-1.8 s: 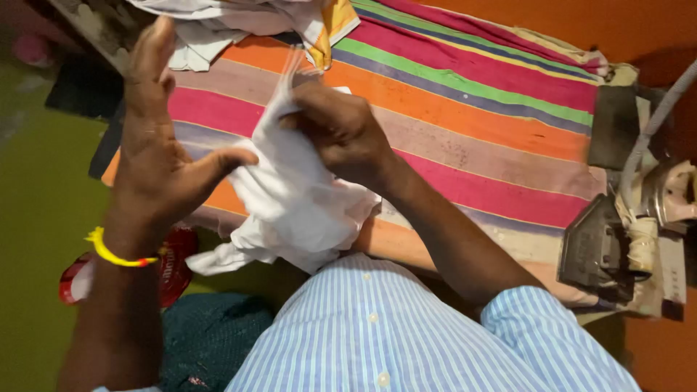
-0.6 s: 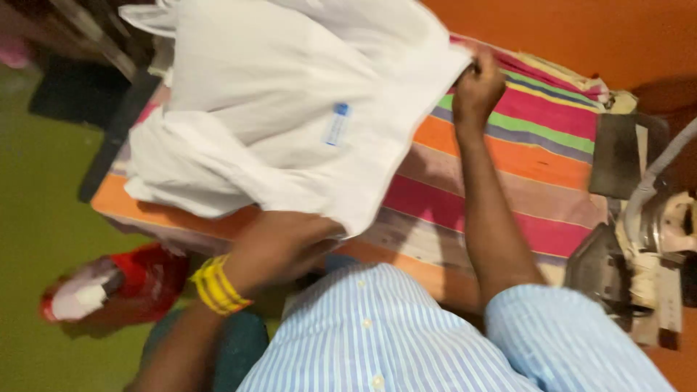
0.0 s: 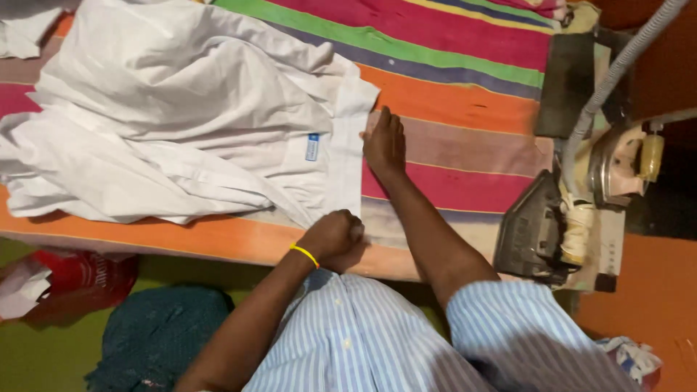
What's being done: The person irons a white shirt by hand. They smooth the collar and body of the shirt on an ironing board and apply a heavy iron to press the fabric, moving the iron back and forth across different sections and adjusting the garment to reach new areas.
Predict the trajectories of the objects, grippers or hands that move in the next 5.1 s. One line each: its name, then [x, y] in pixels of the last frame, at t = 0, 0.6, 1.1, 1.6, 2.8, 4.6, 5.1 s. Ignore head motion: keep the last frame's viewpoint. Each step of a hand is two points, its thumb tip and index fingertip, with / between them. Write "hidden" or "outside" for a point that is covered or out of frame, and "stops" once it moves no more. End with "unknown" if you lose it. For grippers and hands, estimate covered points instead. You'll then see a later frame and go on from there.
white shirt with blue label: [196, 120] [186, 111] [172, 114] stops
heavy black iron with grey hose: [541, 231] [541, 231] [514, 221] [359, 211] [362, 91] [357, 104] [365, 109]
left hand: [356, 232]/[352, 229] [347, 172]/[338, 135] [350, 201]/[340, 162] [297, 132]/[301, 116] [268, 124]/[283, 102] unknown
right hand: [361, 138]/[378, 115] [499, 194]/[522, 181] [513, 213]/[530, 215] [357, 211]/[373, 188] [359, 60]/[379, 62] [363, 88]/[379, 88] [372, 93]/[387, 94]

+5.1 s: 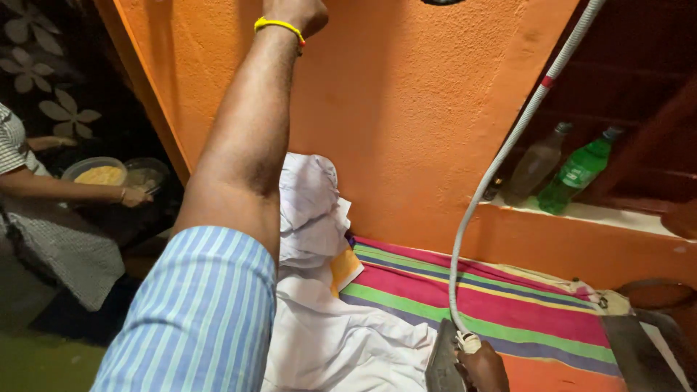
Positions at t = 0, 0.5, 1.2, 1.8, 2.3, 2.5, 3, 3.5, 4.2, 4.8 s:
heavy black iron with grey hose: [452, 365] [447, 387] [438, 369] outside outside outside outside outside [432, 357] outside
left hand: [311, 12]/[312, 20] [326, 358]/[329, 355] outside outside outside outside outside/[358, 354] outside/[359, 352] outside/[359, 351] outside/[361, 347]
right hand: [456, 350]/[470, 351] [447, 347]/[455, 351] [433, 342]/[457, 325] outside outside outside [448, 376]/[465, 360] outside/[455, 391] [434, 337]/[452, 328] [445, 390]/[466, 369]

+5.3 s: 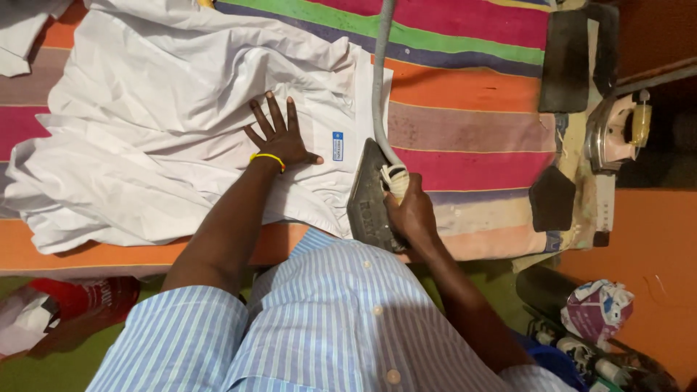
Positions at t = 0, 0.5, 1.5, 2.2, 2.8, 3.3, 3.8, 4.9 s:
heavy black iron with grey hose: [381, 201] [381, 149] [380, 140] [379, 135] [385, 153] [387, 143] [384, 218] [399, 133]
left hand: [325, 163]/[287, 96] [321, 165]/[284, 98] [321, 170]/[285, 104] [421, 374]/[438, 375] unknown
right hand: [386, 193]/[408, 176] [385, 128]/[408, 114] [385, 117]/[407, 103] [387, 105]/[408, 90] [394, 110]/[415, 98] [392, 104]/[421, 83] [392, 197]/[417, 175] [388, 92]/[411, 80]

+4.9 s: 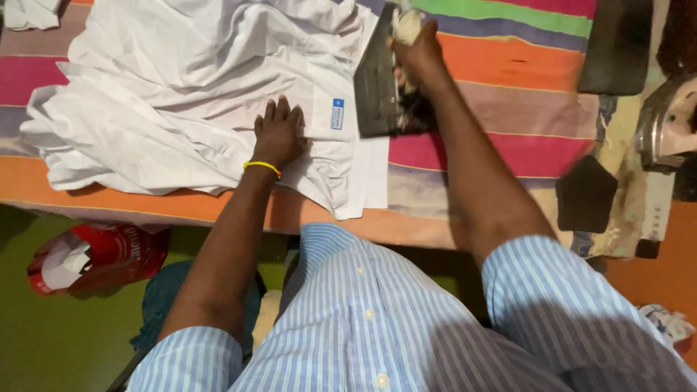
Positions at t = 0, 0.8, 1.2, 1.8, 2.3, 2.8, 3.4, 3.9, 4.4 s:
white shirt with blue label: [207, 96] [207, 96] [207, 96] [207, 96] [207, 96] [231, 70] [227, 69] [220, 74] [204, 88]
heavy black iron with grey hose: [390, 78] [503, 198] [552, 210] [574, 193] stops
left hand: [311, 141]/[298, 104] [412, 144]/[395, 104] [409, 143]/[394, 103] [382, 173]/[370, 133] [367, 201]/[376, 177] [316, 136]/[311, 112] [301, 139]/[292, 105] [336, 181]/[337, 179] [359, 177]/[346, 163]
right hand: [391, 38]/[421, 26] [528, 181]/[535, 176] [577, 196]/[586, 193] [548, 164]/[588, 152] [376, 177]/[375, 147] [364, 163]/[377, 117] [369, 169]/[379, 126] [369, 149]/[375, 123] [376, 104]/[378, 76]

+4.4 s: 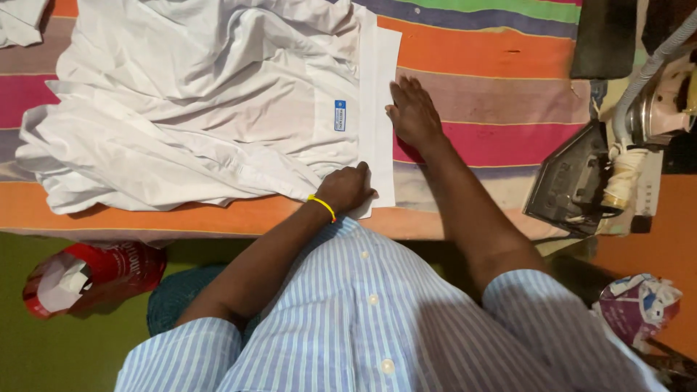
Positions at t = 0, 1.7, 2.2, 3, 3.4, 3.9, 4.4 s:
white shirt with blue label: [212, 109] [248, 101] [224, 90] [229, 102] [230, 109] [245, 96] [248, 85]
left hand: [375, 189]/[360, 176] outside [289, 52]/[280, 19] [338, 150]/[321, 112] [291, 145]/[257, 109] [305, 166]/[273, 115] [325, 150]/[330, 121]
right hand: [387, 115]/[387, 88] [373, 75]/[379, 46] [389, 69]/[403, 42] [352, 158]/[358, 128] [410, 146]/[418, 126] [403, 123]/[413, 104] [338, 167]/[335, 141]

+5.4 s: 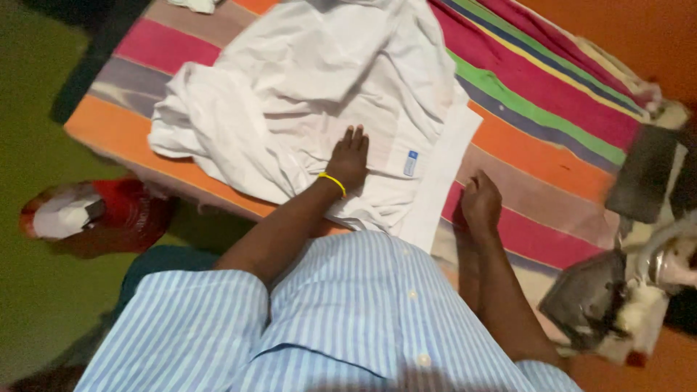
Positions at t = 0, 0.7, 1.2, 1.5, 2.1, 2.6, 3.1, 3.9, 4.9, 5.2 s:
white shirt with blue label: [316, 120] [318, 120] [315, 124] [313, 122] [311, 123] [292, 134] stops
heavy black iron with grey hose: [597, 299] [597, 299] [597, 299] [597, 299] [597, 299] [579, 296] [465, 275] [454, 155] [449, 167] [432, 226]
left hand: [366, 171]/[365, 136] [394, 191]/[395, 178] [419, 239]/[412, 229] [423, 239]/[410, 230] [449, 232]/[448, 196] [434, 275]/[443, 236] [385, 269]/[383, 254] [377, 158]/[371, 121] [390, 164]/[376, 108] [392, 167]/[377, 112]
right hand: [470, 182]/[473, 178] [432, 217]/[438, 218] [431, 212]/[428, 216] [440, 222]/[438, 219] [525, 301]/[558, 306] [593, 290]/[607, 301] [463, 273]/[479, 256] [463, 127]/[492, 130] [463, 160]/[491, 151] [438, 227]/[463, 222]

